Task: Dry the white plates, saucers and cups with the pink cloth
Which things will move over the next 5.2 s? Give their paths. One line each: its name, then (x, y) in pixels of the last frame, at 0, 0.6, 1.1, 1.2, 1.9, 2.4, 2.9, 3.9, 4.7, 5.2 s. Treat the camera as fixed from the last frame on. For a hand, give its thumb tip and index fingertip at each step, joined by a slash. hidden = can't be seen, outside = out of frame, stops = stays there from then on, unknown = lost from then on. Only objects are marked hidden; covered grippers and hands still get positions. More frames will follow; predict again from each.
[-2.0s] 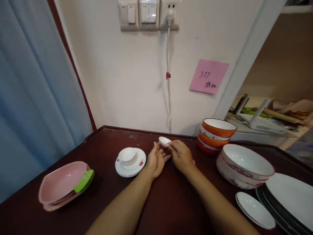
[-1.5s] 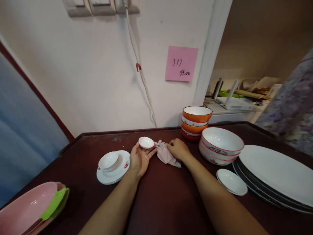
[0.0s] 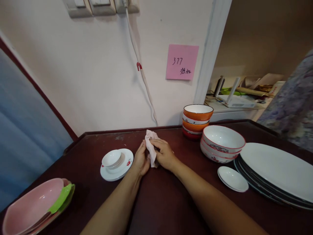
small white saucer: (149, 141) (149, 140) (148, 141) (148, 141) (148, 140) (148, 140) (150, 143) (158, 144) (156, 148) (162, 141)
pink cloth: (152, 147) (154, 149) (154, 149) (154, 149) (152, 150) (153, 151) (155, 153) (162, 165) (162, 156) (164, 162)
left hand: (146, 140)/(151, 137) (146, 139)/(154, 137) (144, 139)/(152, 136) (147, 140)/(151, 136) (144, 139)/(152, 137) (145, 139)/(152, 137) (147, 141)/(152, 136) (161, 151)/(156, 139) (155, 143)/(162, 144) (162, 150)/(160, 137)
right hand: (154, 150)/(146, 144) (160, 150)/(153, 149) (159, 151)/(152, 149) (159, 151)/(152, 149) (159, 150)/(151, 149) (159, 148)/(151, 148) (157, 146)/(155, 148) (159, 140)/(161, 143) (163, 141)/(159, 141) (163, 138)/(161, 136)

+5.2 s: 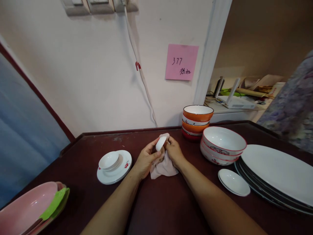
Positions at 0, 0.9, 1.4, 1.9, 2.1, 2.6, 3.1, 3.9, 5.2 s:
small white saucer: (161, 143) (159, 149) (157, 147) (156, 146) (156, 143) (150, 141) (154, 141) hidden (161, 144)
pink cloth: (163, 164) (163, 163) (163, 163) (163, 165) (162, 164) (161, 157) (162, 160) (153, 145) hidden
left hand: (161, 152)/(159, 139) (157, 150)/(157, 144) (155, 145)/(158, 141) (155, 147)/(156, 139) (155, 146)/(156, 139) (147, 142)/(147, 143) (151, 144)/(150, 140) (157, 150)/(156, 145) (161, 153)/(157, 143)
right hand: (162, 140)/(161, 138) (163, 146)/(161, 141) (161, 141)/(163, 141) (160, 147)/(162, 143) (161, 142)/(162, 143) (162, 144)/(158, 139) (160, 139)/(159, 139) (152, 148)/(147, 141) unknown

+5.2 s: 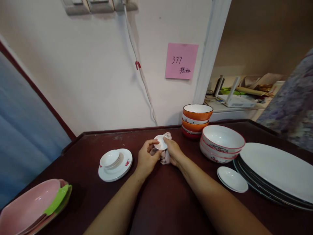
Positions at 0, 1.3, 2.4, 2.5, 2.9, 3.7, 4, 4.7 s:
small white saucer: (160, 142) (155, 145) (156, 147) (157, 147) (150, 144) (145, 143) (146, 142) (151, 136)
pink cloth: hidden (156, 145) (159, 147) (159, 146) (155, 147) (177, 147) (174, 148) (174, 148)
left hand: (161, 151)/(157, 141) (151, 142)/(156, 140) (152, 141)/(159, 140) (154, 142)/(161, 141) (144, 139)/(151, 138) (139, 139)/(146, 138) (139, 139)/(144, 139) (149, 141)/(150, 141)

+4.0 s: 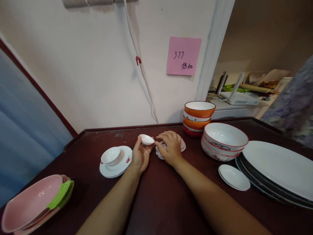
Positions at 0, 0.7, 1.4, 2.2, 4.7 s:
small white saucer: (147, 140) (151, 133) (189, 150) (231, 169) (236, 176)
small white saucer: (111, 155) (111, 155) (111, 155) (111, 155) (132, 130)
left hand: (140, 136)/(145, 136) (149, 138)/(151, 138) (158, 139)/(157, 138) (161, 141)/(159, 139) (148, 140)/(152, 138)
right hand: (157, 143)/(157, 142) (156, 140)/(153, 138) (208, 161)/(197, 154) (248, 185)/(233, 176) (135, 135)/(133, 136)

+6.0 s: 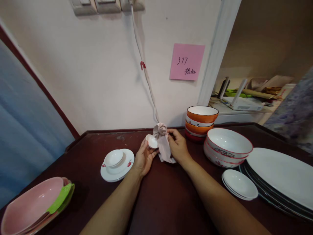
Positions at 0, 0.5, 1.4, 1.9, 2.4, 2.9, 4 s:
pink cloth: (164, 142) (154, 147) (156, 152) (155, 156) (155, 158) (157, 160) (156, 160)
small white saucer: (152, 141) (150, 144) (153, 146) (155, 146) (155, 146) (152, 146) (152, 146)
left hand: (148, 141)/(150, 136) (146, 141)/(152, 138) (148, 141)/(151, 139) (151, 142)/(153, 140) (150, 140)/(159, 141) (145, 139)/(156, 139) (147, 140)/(157, 139)
right hand: (168, 135)/(164, 133) (155, 152)/(153, 150) (154, 150)/(151, 148) (153, 148)/(156, 150) (154, 146)/(159, 152) (155, 152)/(154, 150) (155, 150)/(153, 149)

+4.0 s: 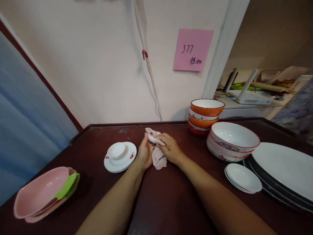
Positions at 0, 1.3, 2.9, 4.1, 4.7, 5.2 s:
pink cloth: (158, 153) (158, 154) (158, 149) (167, 150) stops
small white saucer: (154, 139) (152, 140) (157, 142) (164, 138) (158, 138) (159, 140)
right hand: (157, 143)/(155, 142) (155, 145)/(155, 144) (155, 146)/(153, 144) (171, 136)/(166, 134) (167, 137)/(161, 135) (166, 138)/(160, 136)

